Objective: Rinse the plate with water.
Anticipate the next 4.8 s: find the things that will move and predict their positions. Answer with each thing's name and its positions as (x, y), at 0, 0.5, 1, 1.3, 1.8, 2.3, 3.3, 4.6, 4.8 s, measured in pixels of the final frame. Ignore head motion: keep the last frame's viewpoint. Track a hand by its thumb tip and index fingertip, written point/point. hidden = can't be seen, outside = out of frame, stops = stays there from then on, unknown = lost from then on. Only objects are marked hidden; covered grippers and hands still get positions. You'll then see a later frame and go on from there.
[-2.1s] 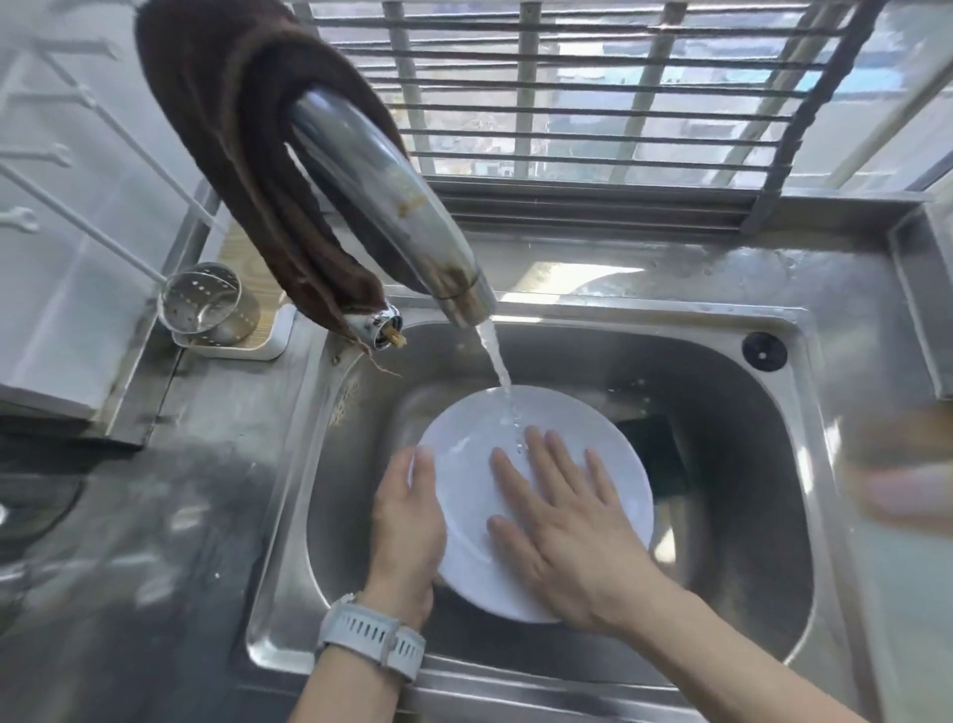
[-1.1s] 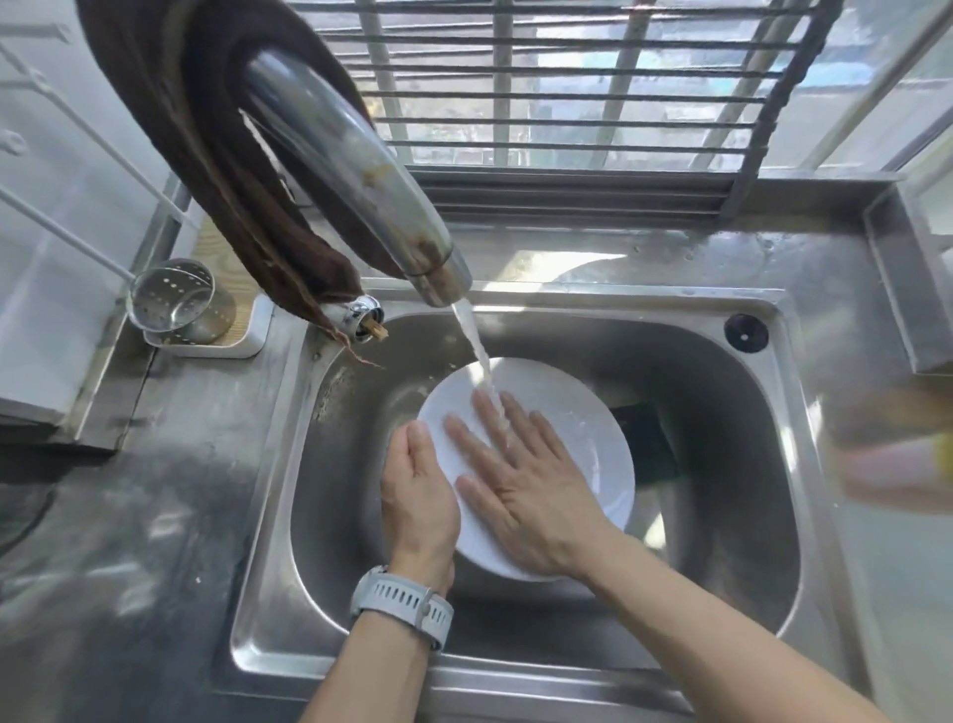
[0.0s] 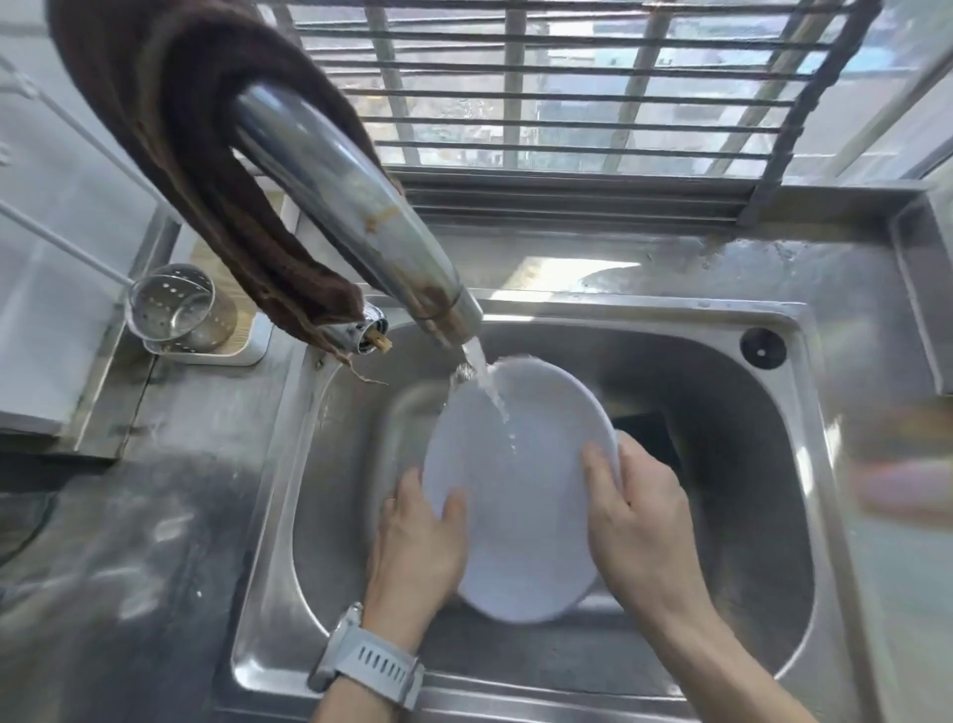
white plate: (520, 489) (522, 477) (517, 513) (511, 501) (527, 418) (486, 462) (531, 468) (623, 550) (862, 709)
left hand: (454, 481)/(434, 473) (455, 437)/(489, 437) (436, 450)/(483, 464) (432, 448)/(470, 460) (410, 373)/(434, 436) (429, 414)/(453, 489) (444, 444)/(453, 426) (450, 534)/(425, 550) (362, 617)/(307, 641)
right hand: (595, 444)/(571, 465) (493, 507)/(484, 442) (487, 427)/(481, 377) (524, 402)/(532, 366) (617, 378)/(611, 414) (579, 424)/(550, 470) (635, 459)/(643, 411) (797, 561)/(793, 548) unknown

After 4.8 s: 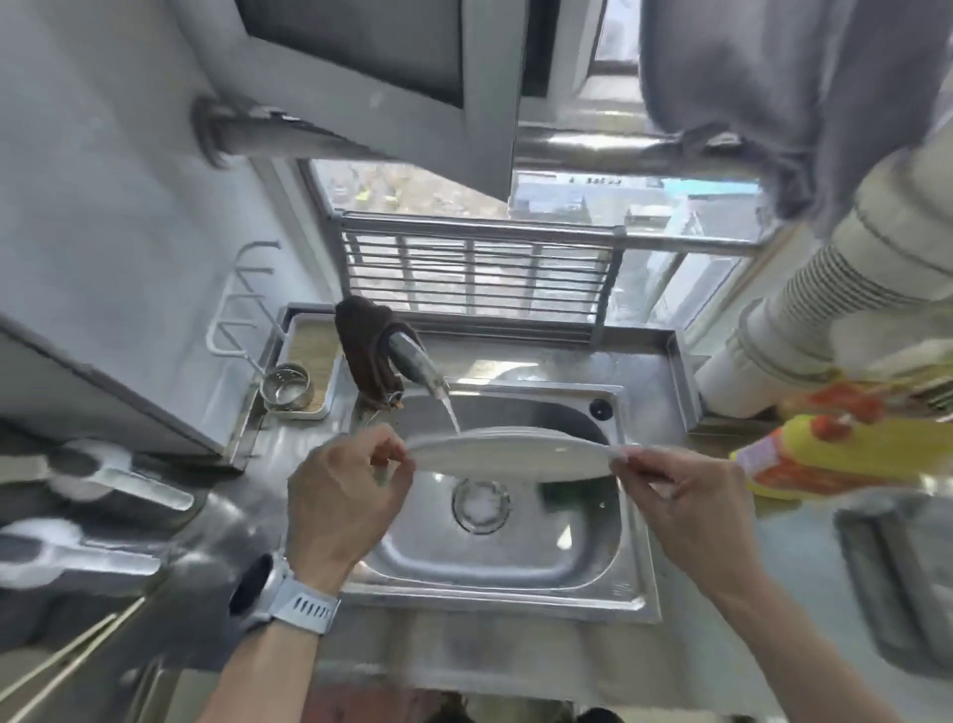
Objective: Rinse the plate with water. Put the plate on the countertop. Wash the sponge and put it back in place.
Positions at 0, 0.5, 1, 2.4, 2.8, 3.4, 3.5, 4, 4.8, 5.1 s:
white plate: (509, 453) (502, 500) (498, 488) (794, 559) stops
yellow dish soap bottle with red pump: (841, 455) (841, 455) (841, 455) (841, 455) (835, 446) (684, 330) (683, 322) (682, 333) stops
green sponge: (572, 493) (572, 493) (572, 493) (572, 493) (572, 493) hidden hidden hidden (544, 455) (569, 349)
left hand: (421, 450)/(408, 458) (408, 497)/(406, 512) (408, 486)/(405, 497) (768, 501)/(737, 470) (826, 433)/(818, 411) (673, 341)/(681, 332) (676, 336)/(682, 326) (661, 368)/(666, 351) (508, 512)/(515, 499) (517, 486)/(525, 475)
right hand: (617, 466)/(609, 452) (586, 502)/(574, 503) (583, 508)/(576, 494) (952, 523)/outside (918, 432)/(903, 413) (736, 292)/(743, 310) (719, 292)/(728, 306) (706, 314)/(745, 300) (549, 472)/(559, 443) (587, 368)/(576, 340)

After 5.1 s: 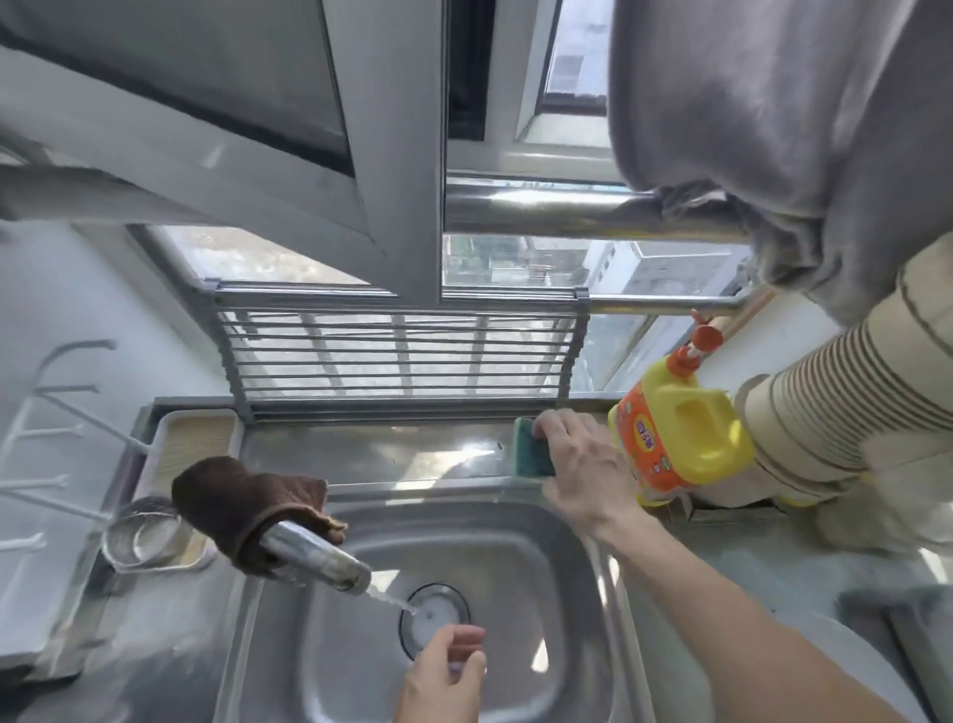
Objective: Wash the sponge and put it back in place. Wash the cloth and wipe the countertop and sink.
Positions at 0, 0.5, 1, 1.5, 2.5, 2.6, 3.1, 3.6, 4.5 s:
dark brown cloth: (246, 508) (246, 508) (247, 497) (393, 676) (399, 624) (410, 630) (423, 645) (396, 681) (552, 675)
left hand: (480, 658)/(490, 643) (377, 669)/(398, 651) (162, 571)/(198, 555) (312, 705)/(315, 686) (371, 588)/(378, 574) (374, 591)/(385, 576) (375, 635)/(375, 610) outside (494, 695)/(482, 656)
right hand: (558, 474)/(541, 438) (407, 468)/(416, 469) (294, 450)/(305, 434) (462, 645)/(471, 603) (416, 536)/(400, 556) (391, 574)/(366, 588) (379, 696)/(394, 673) outside/(427, 703) (590, 688)/(586, 633)

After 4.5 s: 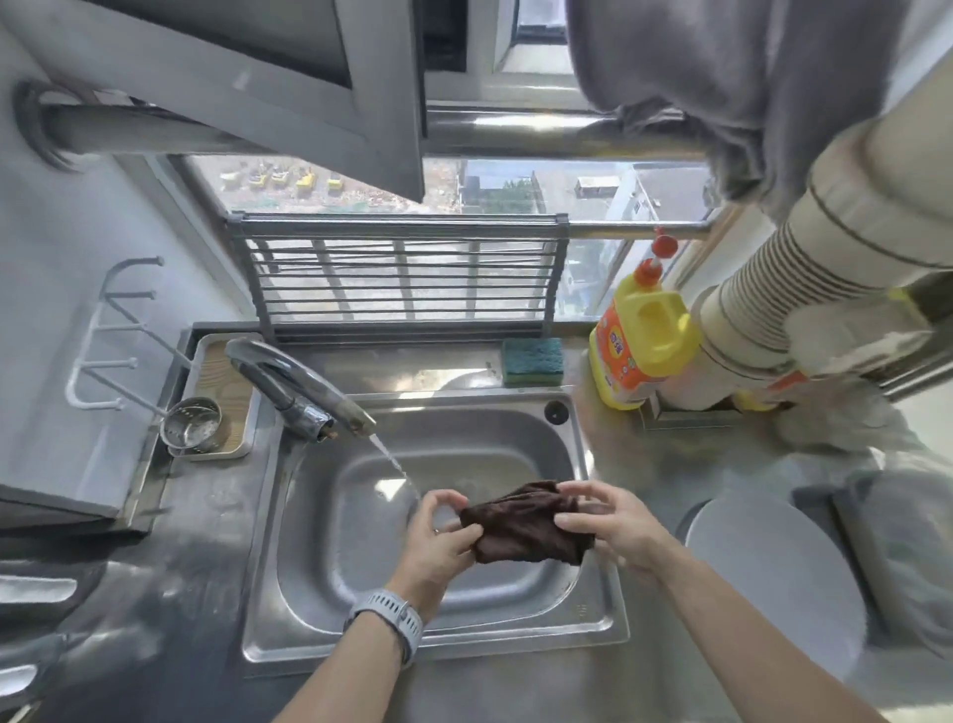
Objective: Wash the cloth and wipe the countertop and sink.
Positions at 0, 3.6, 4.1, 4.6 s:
white plate: (776, 587) hidden outside outside
dark brown cloth: (527, 525) hidden (754, 569) (753, 512)

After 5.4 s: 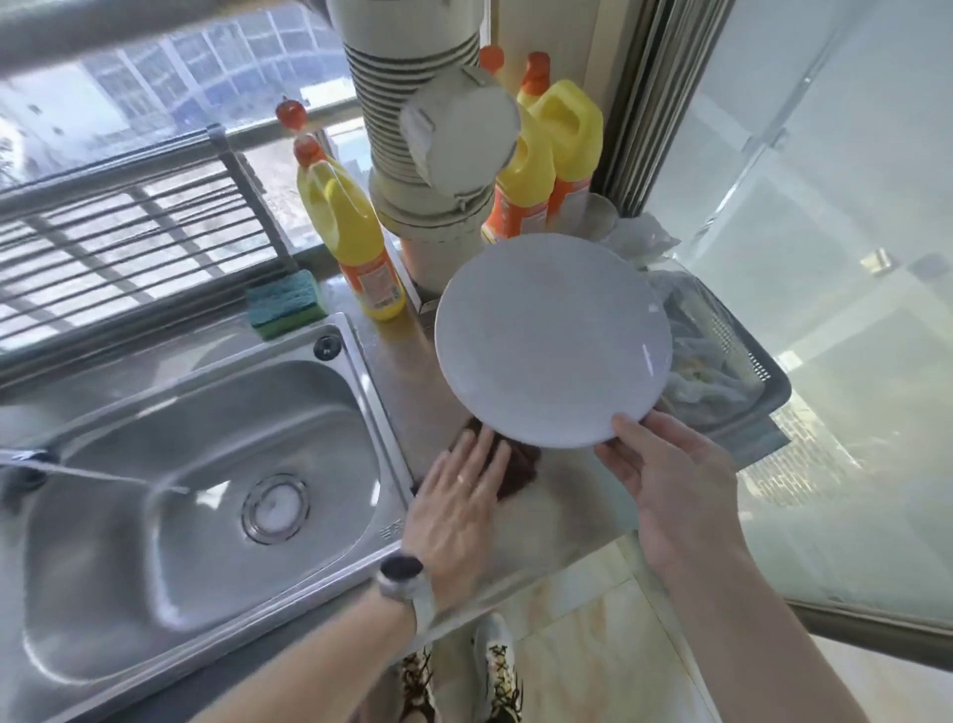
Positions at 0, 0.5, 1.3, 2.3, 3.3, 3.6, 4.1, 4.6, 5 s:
white plate: (552, 340) (530, 372) (542, 366) stops
dark brown cloth: (499, 459) (416, 347) (469, 570) outside outside outside outside (91, 700) (346, 523)
left hand: (486, 497)/(499, 436) (432, 394)/(437, 349) (425, 570)/(445, 530) outside outside outside outside (2, 663)/(22, 634) (122, 626)/(113, 659)
right hand: (614, 419)/(614, 409) (577, 442)/(579, 437) (562, 486)/(574, 478) outside outside outside outside outside/(97, 675) (333, 568)/(350, 538)

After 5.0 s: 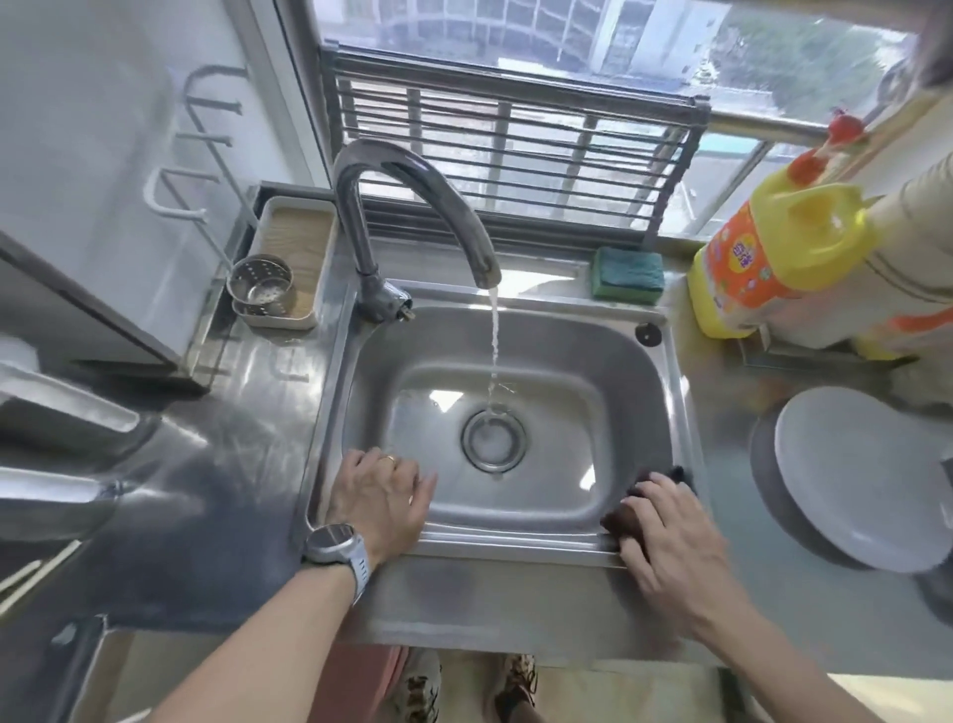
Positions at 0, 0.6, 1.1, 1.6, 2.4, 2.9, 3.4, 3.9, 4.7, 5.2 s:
dark brown cloth: (643, 507) (472, 220) (486, 247) (535, 279) (637, 481) (618, 352) (657, 431) (449, 513) (527, 262) (460, 406)
left hand: (418, 482)/(403, 505) (378, 450)/(371, 441) (373, 447)/(373, 444) (376, 448)/(371, 448) (374, 448)/(369, 451) (375, 445)/(371, 450) (378, 446)/(372, 449) (374, 447)/(372, 450) (371, 443)/(372, 447) (367, 441)/(373, 423)
right hand: (626, 541)/(630, 519) (456, 268)/(447, 230) (480, 298)/(476, 264) (541, 312)/(527, 281) (639, 519)/(628, 499) (651, 356)/(633, 331) (680, 478)/(671, 444) (453, 533)/(451, 511) (541, 280)/(547, 272) (471, 384)/(461, 390)

